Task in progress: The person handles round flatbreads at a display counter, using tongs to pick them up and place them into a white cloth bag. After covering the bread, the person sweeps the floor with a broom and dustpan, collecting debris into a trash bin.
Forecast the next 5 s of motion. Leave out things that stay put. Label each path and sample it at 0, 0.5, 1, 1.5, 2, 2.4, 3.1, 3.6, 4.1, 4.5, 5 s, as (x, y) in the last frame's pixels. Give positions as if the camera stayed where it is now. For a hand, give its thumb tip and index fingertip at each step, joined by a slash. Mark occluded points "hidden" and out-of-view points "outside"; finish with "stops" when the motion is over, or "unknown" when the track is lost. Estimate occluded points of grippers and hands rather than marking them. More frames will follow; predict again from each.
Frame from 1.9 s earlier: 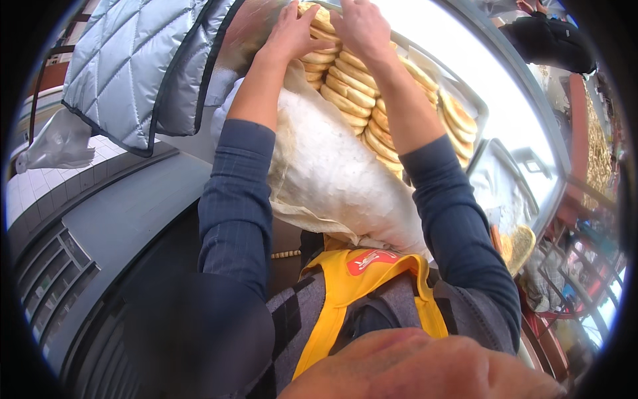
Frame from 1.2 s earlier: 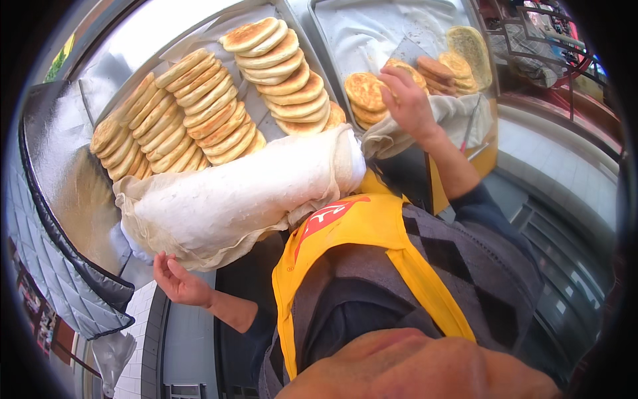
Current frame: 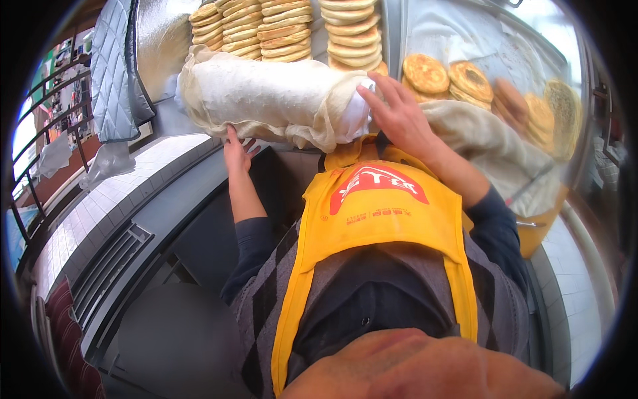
white padded quilt: (279, 95) (289, 98) (289, 62) (283, 53) (296, 62) (291, 50) (299, 44) (299, 42) (283, 54) (277, 45) (274, 48)
beige gauze liner cloth: (269, 115) (258, 99) outside outside outside outside outside hidden hidden hidden (356, 41)
left hand: (230, 126)/(236, 131) (177, 109)/(185, 92) (197, 54)/(187, 53) (192, 42)/(180, 41) (199, 42)/(193, 41) (189, 20)/(190, 19) (199, 42)/(204, 43) (192, 29)/(193, 31) (197, 54)/(182, 55) (314, 67)/(317, 52) (307, 13)/outside
right hand: (380, 111)/(362, 92) (358, 72)/(348, 57) (379, 23)/(381, 28) (351, 13)/(349, 8) (406, 1)/(412, 2) outside outside/(434, 1) outside (379, 25)/(386, 29) (364, 70)/(367, 67) (393, 70)/(394, 71)

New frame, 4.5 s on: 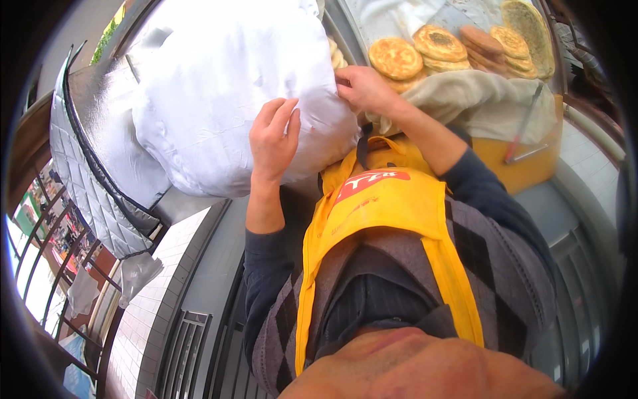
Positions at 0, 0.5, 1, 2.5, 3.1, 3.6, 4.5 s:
white padded quilt: (239, 100) (242, 106) (241, 99) (249, 87) stops
beige gauze liner cloth: hidden (313, 58) (321, 65) (317, 25) stops
thin beige cover cloth: (478, 103) (478, 103) (478, 103) (478, 99) (473, 101) (485, 108) (466, 99)
metal tongs with red grip: (521, 135) (521, 135) (521, 135) (546, 152) (530, 156) (525, 156) (546, 139)
left hand: (290, 108)/(284, 92) (253, 58)/(239, 46) (310, 32)/(314, 33) (397, 131)/(398, 128) (405, 127)/(401, 126) (407, 106)/(405, 101) (382, 81)/(380, 77)
right hand: (336, 83)/(336, 78) (365, 72)/(366, 72) (348, 88)/(350, 79) (529, 154)/(528, 160) (536, 135)/(537, 135) (518, 153)/(519, 157) (530, 115)/(531, 118)

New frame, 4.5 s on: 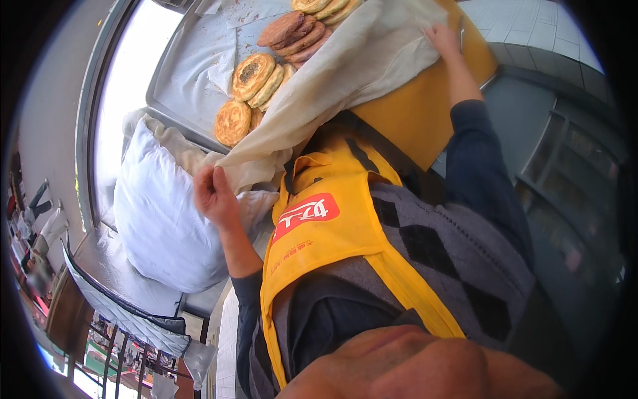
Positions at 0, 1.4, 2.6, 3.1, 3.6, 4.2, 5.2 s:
thin beige cover cloth: (339, 80) (302, 81) (286, 71) (286, 71) (286, 71) (286, 71) hidden
metal tongs with red grip: (462, 38) (462, 38) (465, 88) (466, 73) (468, 85) (468, 85) hidden
left hand: (217, 169)/(213, 167) (200, 157)/(195, 156) (234, 138)/(234, 131) (237, 153)/(237, 146) (259, 182)/(259, 176) (379, 200)/(386, 198) (379, 167)/(374, 167)

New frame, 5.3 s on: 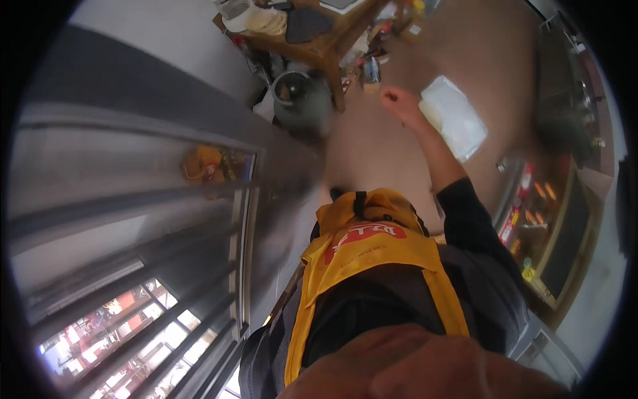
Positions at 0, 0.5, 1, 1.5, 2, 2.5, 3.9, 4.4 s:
straw broom: (391, 231) (391, 231) (391, 231) (391, 231) (391, 231) (391, 231) (395, 225) (411, 271)
metal dustpan: hidden hidden hidden (417, 198) (417, 198) (417, 198) (414, 181) (424, 196)
left hand: (298, 262)/(300, 263) (329, 240)/(330, 240) (404, 209)/(404, 209) (438, 174)/(436, 174) (436, 159)/(434, 158) (408, 138)/(406, 138) (394, 155)/(392, 152) (405, 164)/(403, 162)
right hand: (381, 96)/(380, 97) (322, 6)/(322, 6) (302, 37)/(300, 38) (341, 132)/(337, 135) (349, 195)/(346, 195) (356, 215)/(353, 212) (367, 225)/(364, 229) (387, 267)/(380, 263)

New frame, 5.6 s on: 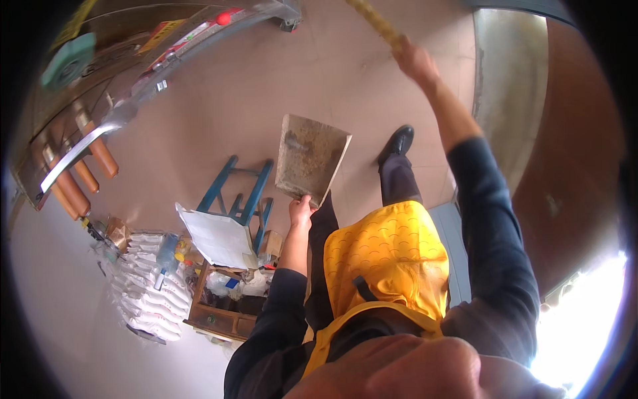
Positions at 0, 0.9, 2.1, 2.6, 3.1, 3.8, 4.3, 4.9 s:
straw broom: (374, 18) (360, 29) hidden (418, 74) (442, 110) (432, 105) (434, 62) (430, 139)
metal dustpan: (311, 158) (316, 151) (311, 158) (315, 162) (315, 170) (317, 177) (306, 180) (304, 188)
left hand: (309, 194)/(309, 194) (312, 191)/(313, 192) (301, 197)/(300, 197) (309, 200)/(308, 201) (304, 202)/(301, 205) (306, 208)/(304, 210) (297, 209)/(297, 210) (297, 215)/(296, 216)
right hand: (393, 50)/(401, 40) (401, 75)/(405, 65) (375, 18)/(379, 21) (425, 128)/(427, 125) (435, 156)/(435, 160) (411, 166)/(414, 166) (430, 94)/(438, 95) (437, 195)/(439, 189)

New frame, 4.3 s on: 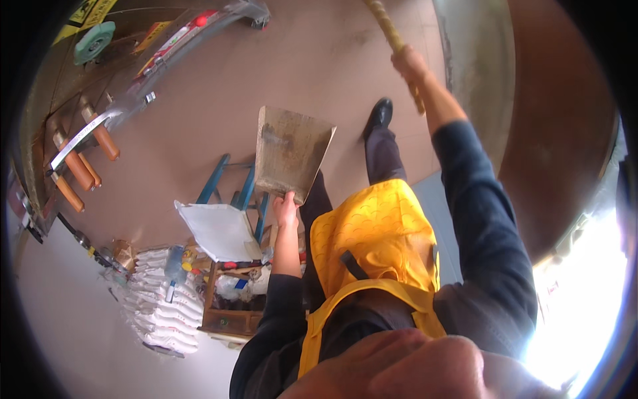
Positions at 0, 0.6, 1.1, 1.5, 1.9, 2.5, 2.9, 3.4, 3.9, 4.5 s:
straw broom: (387, 28) (393, 84) (360, 79) (392, 93) (397, 102) (414, 68) (403, 97) (447, 106) (409, 112) (421, 97)
metal dustpan: (291, 154) (293, 157) (283, 166) (288, 160) (280, 155) (298, 125) (310, 98) (322, 76) (327, 71) (314, 96)
left hand: (291, 190)/(290, 192) (291, 196)/(290, 197) (282, 202)/(282, 204) (282, 198)/(282, 202) (273, 192)/(272, 193) (289, 160)/(286, 163) (291, 118)/(283, 119) (306, 94)/(295, 89) (318, 87)/(304, 81) (299, 115)/(287, 111)
right hand: (395, 61)/(404, 62) (420, 150)/(422, 145) (395, 115)/(404, 122) (428, 145)/(436, 149) (439, 118)/(445, 118) (462, 100)/(466, 101) (428, 143)/(424, 156) (442, 153)/(443, 154) (432, 190)/(437, 177) (449, 146)/(451, 132)

